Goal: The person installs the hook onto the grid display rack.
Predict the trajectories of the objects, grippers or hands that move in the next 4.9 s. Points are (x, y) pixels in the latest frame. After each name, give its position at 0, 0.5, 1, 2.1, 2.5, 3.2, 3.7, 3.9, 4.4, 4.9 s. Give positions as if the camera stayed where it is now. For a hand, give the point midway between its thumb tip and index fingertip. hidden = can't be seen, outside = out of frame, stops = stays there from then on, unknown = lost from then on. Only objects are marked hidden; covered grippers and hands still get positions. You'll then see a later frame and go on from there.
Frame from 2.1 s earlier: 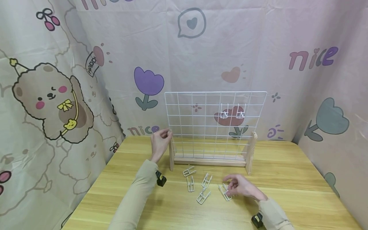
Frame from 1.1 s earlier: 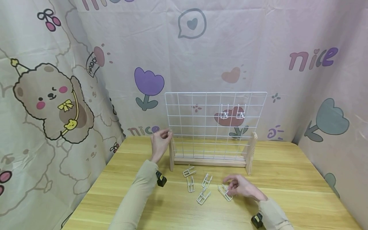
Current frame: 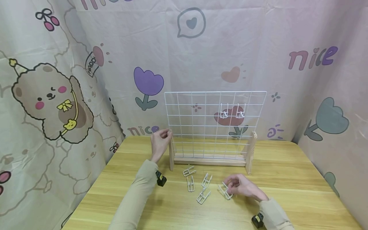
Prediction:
white wire hook: (225, 191) (225, 189) (223, 179) (220, 160) (218, 151) (216, 134) (215, 124) (214, 122) (212, 116) (212, 112)
right hand: (223, 191) (224, 191) (222, 183) (218, 163) (217, 153) (213, 138) (213, 127) (212, 125) (210, 120) (209, 116)

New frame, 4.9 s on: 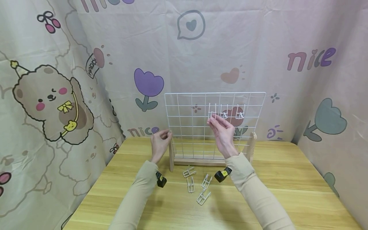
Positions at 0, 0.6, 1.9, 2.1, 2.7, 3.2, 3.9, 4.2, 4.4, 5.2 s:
right hand: (209, 117) (209, 115) (209, 118) (209, 119) (209, 121) (207, 129) (205, 169) (204, 174) (203, 176) (209, 175)

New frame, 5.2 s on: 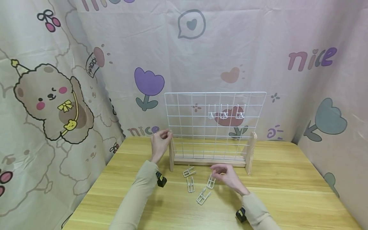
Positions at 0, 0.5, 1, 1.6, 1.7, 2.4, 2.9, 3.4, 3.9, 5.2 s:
white wire hook: (212, 181) (221, 184) stops
right hand: (209, 175) (219, 176) (219, 178) (218, 181) (218, 181) (218, 182) (218, 182) (218, 183) stops

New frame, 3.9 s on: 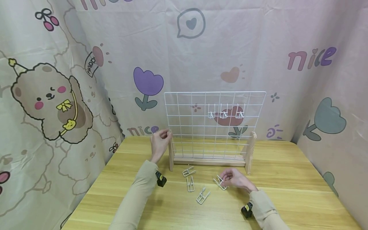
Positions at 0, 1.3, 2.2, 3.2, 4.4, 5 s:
white wire hook: (220, 183) (219, 182) (217, 175) (212, 165) (206, 148) (204, 137)
right hand: (219, 185) (219, 185) (216, 179) (211, 168) (204, 148) (201, 137)

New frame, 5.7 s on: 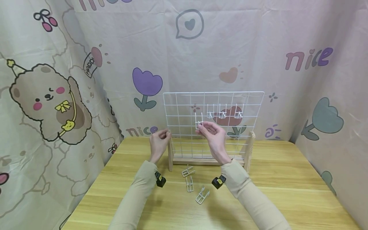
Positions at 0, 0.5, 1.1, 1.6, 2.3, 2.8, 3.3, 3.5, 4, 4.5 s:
white wire hook: (199, 123) (198, 116) (196, 110) (196, 109) (196, 111) stops
right hand: (196, 126) (195, 121) (194, 115) (194, 114) (194, 116) (194, 118) (194, 119) (194, 120) (192, 139) (195, 179)

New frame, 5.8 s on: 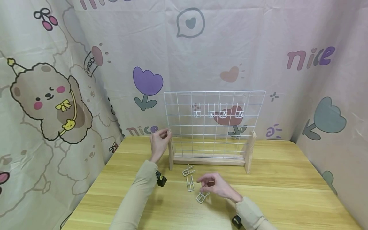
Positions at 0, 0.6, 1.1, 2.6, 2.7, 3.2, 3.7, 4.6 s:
white wire hook: (202, 196) (209, 188) (212, 187) stops
right hand: (195, 189) (205, 180) (208, 180) (210, 186) (210, 186) (209, 186) (209, 186) (212, 189)

